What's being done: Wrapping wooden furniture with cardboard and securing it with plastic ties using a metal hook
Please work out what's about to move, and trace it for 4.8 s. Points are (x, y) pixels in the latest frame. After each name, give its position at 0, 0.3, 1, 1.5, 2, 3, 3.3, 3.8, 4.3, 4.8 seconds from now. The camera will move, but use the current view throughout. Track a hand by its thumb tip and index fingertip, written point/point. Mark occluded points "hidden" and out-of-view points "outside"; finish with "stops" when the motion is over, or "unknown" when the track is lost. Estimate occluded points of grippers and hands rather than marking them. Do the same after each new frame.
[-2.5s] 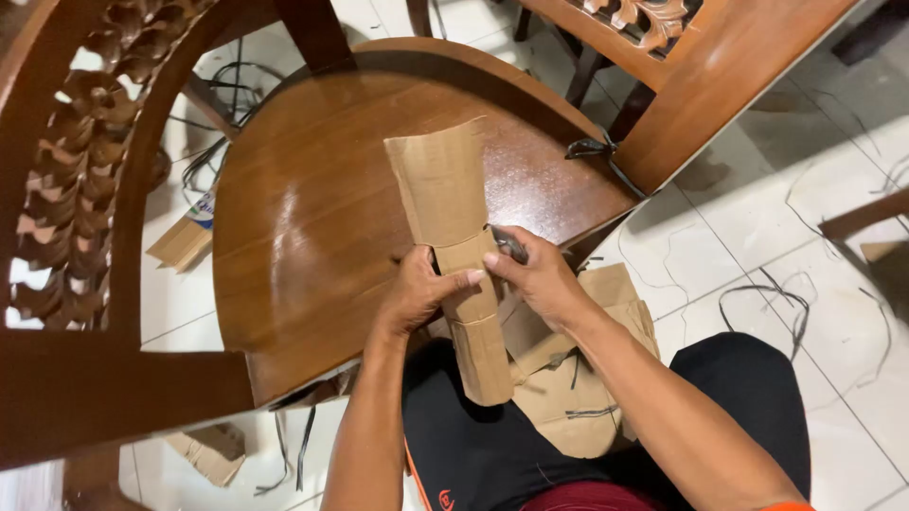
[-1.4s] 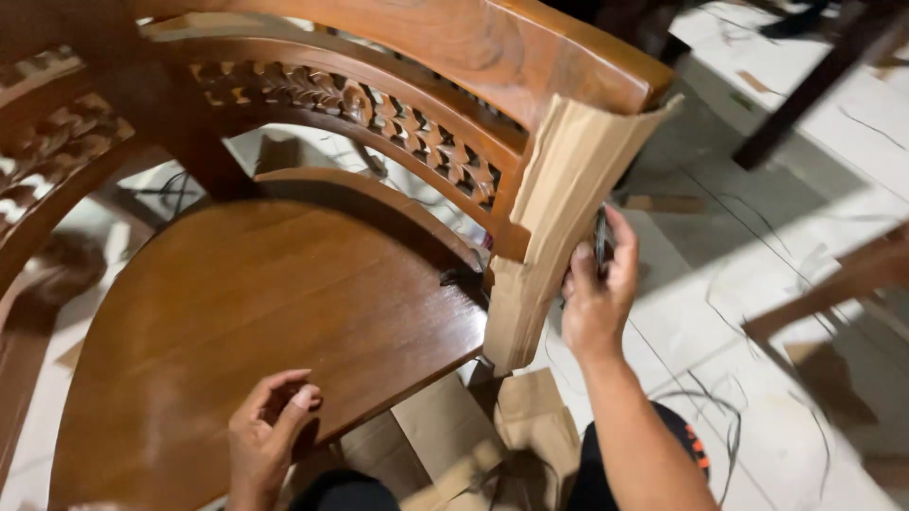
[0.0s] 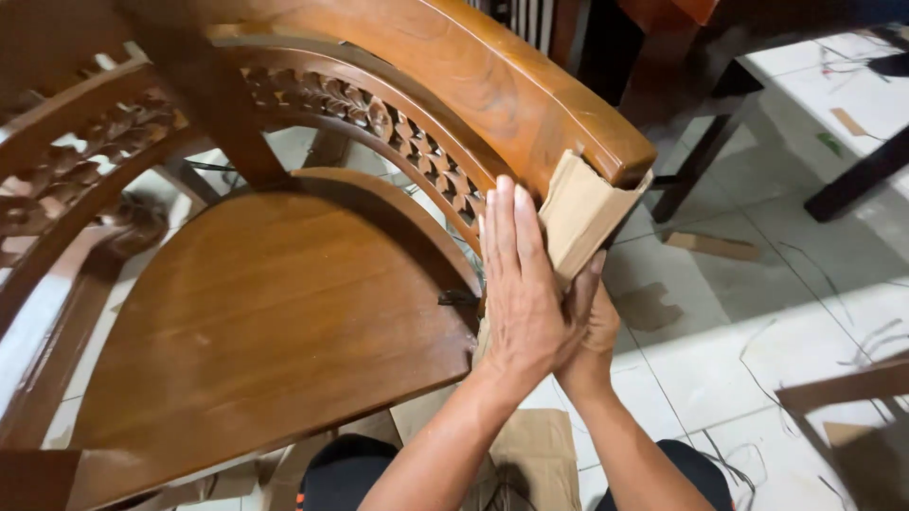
folded brown cardboard sleeve: (568, 234) (573, 230) (560, 246) (559, 247) (572, 302) (580, 440) (576, 456) (513, 391) (594, 257) (582, 227)
gray plastic tie: hidden (648, 289) (788, 348) outside (895, 420) (652, 415) (676, 443) (689, 374) (668, 354) (684, 287)
left hand: (593, 256)/(522, 196) (574, 266)/(520, 188) (572, 254)/(518, 189) (591, 256)/(516, 188) (553, 313)/(547, 254) (615, 468)/(635, 414) (609, 490)/(633, 441) (559, 416)/(558, 360) (643, 305)/(544, 224) (609, 256)/(547, 228)
right hand: (590, 271)/(563, 246) (660, 294)/(650, 280) (820, 333)/(799, 339) outside outside (726, 380)/(662, 394) (671, 477)/(634, 364) (703, 385)/(685, 385) (676, 376)/(662, 381) (689, 314)/(681, 311)

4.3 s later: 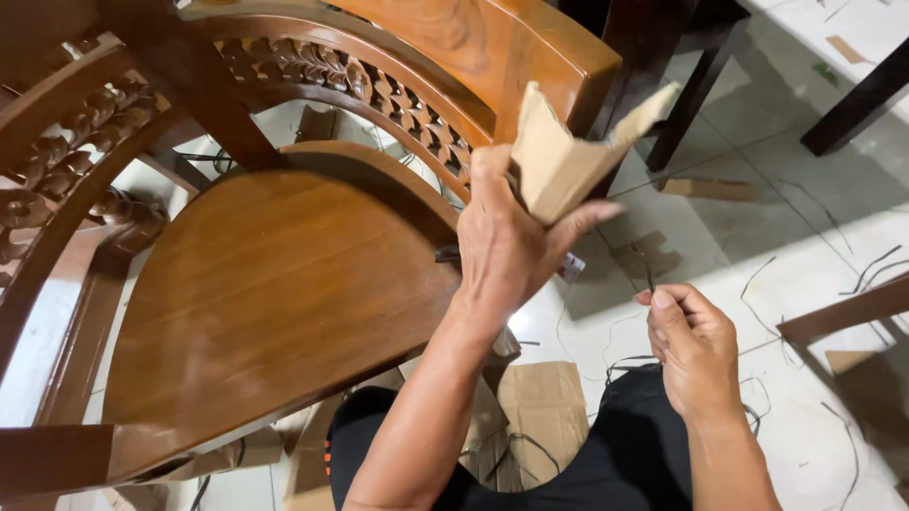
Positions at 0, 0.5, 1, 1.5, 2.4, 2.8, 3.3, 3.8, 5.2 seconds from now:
folded brown cardboard sleeve: (561, 177) (548, 152) (527, 158) (525, 157) (546, 143) (532, 146) (487, 209) stops
gray plastic tie: (649, 277) (659, 209) hidden hidden hidden (499, 167) (514, 200) (527, 197) (529, 206)
left hand: (610, 218)/(513, 152) (579, 179)/(516, 156) (549, 190)/(508, 155) (536, 201)/(487, 151) (464, 141)/(491, 140) (489, 204)/(519, 228) (534, 252)/(561, 254) (576, 249)/(593, 256) (538, 243)/(554, 240)
right hand: (658, 296)/(646, 304) (665, 234)/(658, 233) (607, 138)/(607, 132) (566, 94)/(559, 108) (546, 220)/(603, 157) (529, 191)/(569, 188) (567, 213)/(569, 214) (597, 313)/(591, 318) (580, 270)/(581, 289)

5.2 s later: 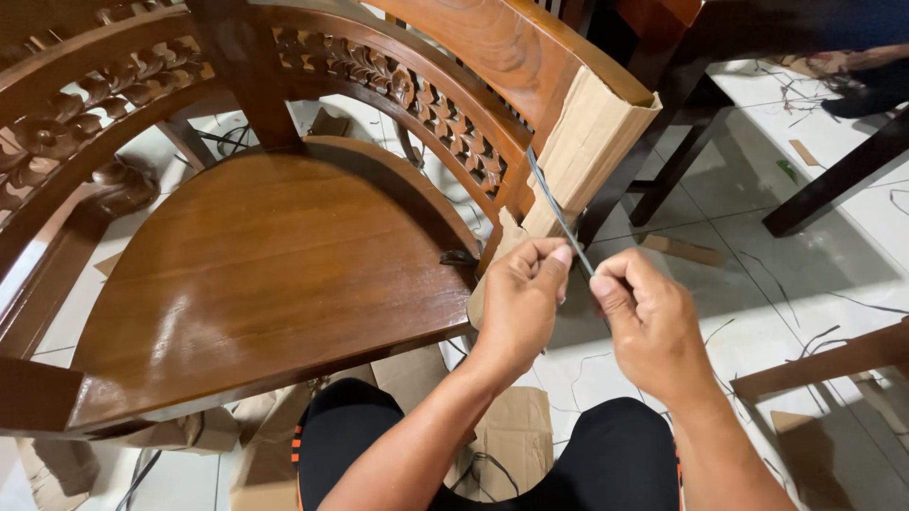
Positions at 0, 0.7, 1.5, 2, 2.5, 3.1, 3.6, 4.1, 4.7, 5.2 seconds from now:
gray plastic tie: (561, 216) (542, 197) (542, 199) (550, 207) (552, 203) (558, 199) (563, 192) (564, 186) (606, 199) (626, 207)
left hand: (562, 249)/(576, 250) (568, 230)/(573, 245) (545, 236)/(546, 224) (561, 244)/(554, 217) (566, 252)/(561, 236) (506, 210)/(518, 222) (531, 205)/(544, 217) (553, 212)/(537, 203) (605, 227)/(601, 234) (612, 204)/(618, 198)
right hand: (600, 276)/(597, 294) (624, 237)/(600, 214) (592, 240)/(566, 238) (589, 251)/(568, 241) (577, 217)/(572, 229) (653, 166)/(639, 178) (634, 139)/(629, 153) (664, 148)/(641, 163) (647, 152)/(629, 167) (696, 200)/(672, 207)

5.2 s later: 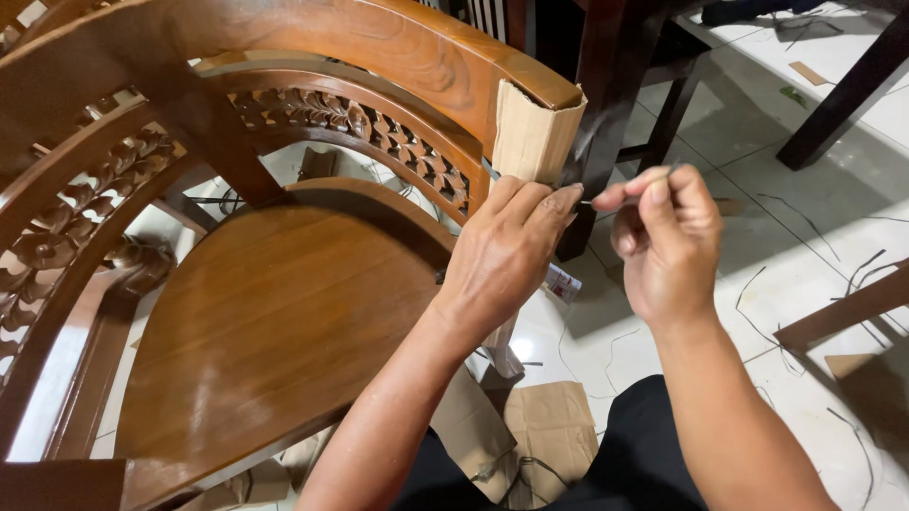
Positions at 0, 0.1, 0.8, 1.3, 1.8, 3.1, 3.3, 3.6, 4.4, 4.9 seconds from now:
gray plastic tie: (584, 202) (583, 207) (569, 197) (579, 200) (585, 208) (575, 207) (587, 199) (583, 195) (576, 197) (553, 199)
left hand: (565, 204)/(571, 195) (566, 205)/(569, 204) (567, 212)/(567, 213) (568, 218)/(567, 218) (567, 222)/(565, 225) (565, 214)/(561, 218) (570, 212)/(566, 205) (564, 212)/(566, 204) (552, 221)/(539, 185) (546, 227)/(556, 203)
right hand: (656, 178)/(634, 190) (656, 192)/(632, 206) (576, 194)/(572, 199) (649, 177)/(620, 187) (571, 206)/(569, 158) (588, 200)/(577, 196) (589, 198)/(598, 203) (640, 201)/(639, 175) (570, 195)/(565, 202) (562, 190)/(572, 193)

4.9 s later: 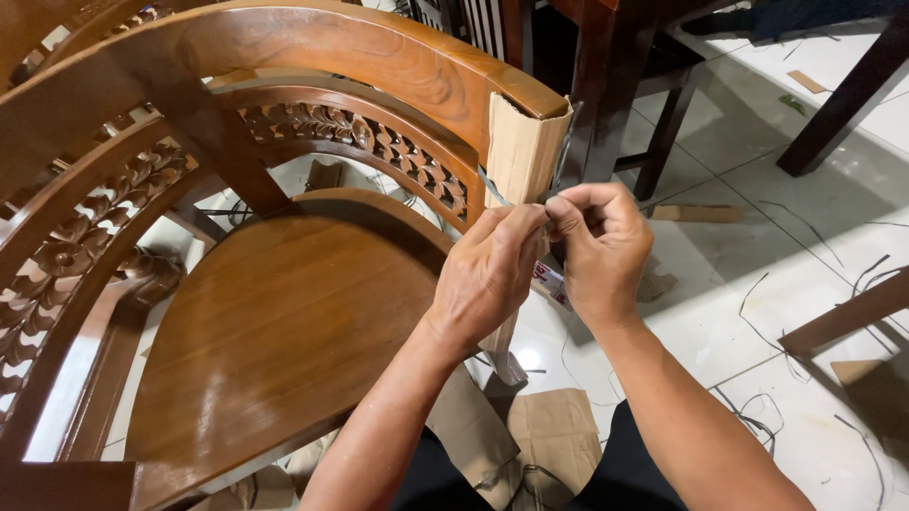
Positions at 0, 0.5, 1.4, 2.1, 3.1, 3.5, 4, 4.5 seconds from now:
gray plastic tie: (547, 203) (529, 194) (542, 211) (528, 221) (571, 217) (579, 220) (577, 226) (553, 201)
left hand: (540, 230)/(549, 207) (537, 228)/(534, 210) (542, 231)/(541, 212) (507, 239)/(493, 211) (566, 233)/(577, 220) (564, 230)/(571, 202) (561, 226)/(569, 227) (544, 217)/(547, 201)
right hand: (556, 196)/(566, 198) (546, 213)/(546, 202) (550, 213)/(546, 208) (604, 147)/(594, 161) (615, 167)/(603, 178) (641, 214)/(623, 228) (577, 202)/(570, 197) (556, 214)/(557, 210)

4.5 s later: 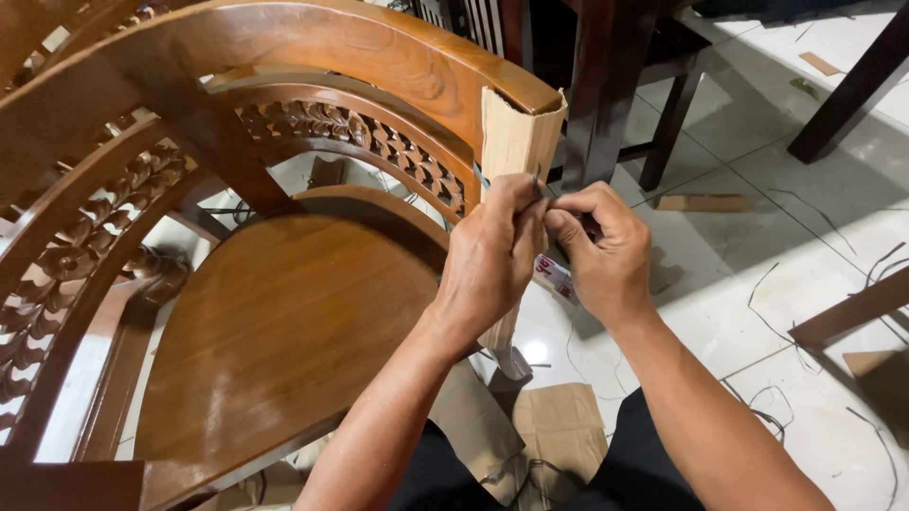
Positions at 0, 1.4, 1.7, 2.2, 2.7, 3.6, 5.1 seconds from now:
folded brown cardboard sleeve: (518, 156) (518, 156) (518, 156) (518, 156) (518, 156) (518, 156) (485, 245)
gray plastic tie: (545, 196) (531, 204) (485, 190) (515, 207) (520, 210) (512, 217) (465, 220)
left hand: (536, 213)/(539, 196) (518, 222)/(492, 162) (529, 227)/(541, 186) (493, 229)/(481, 214) (524, 234)/(519, 219) (485, 232)/(486, 226) (508, 303)/(474, 262)
right hand: (549, 209)/(551, 205) (533, 220)/(535, 218) (537, 216)/(538, 219) (536, 215)/(537, 219) (535, 219)/(538, 221) (570, 195)/(571, 205) (543, 421)/(539, 408)

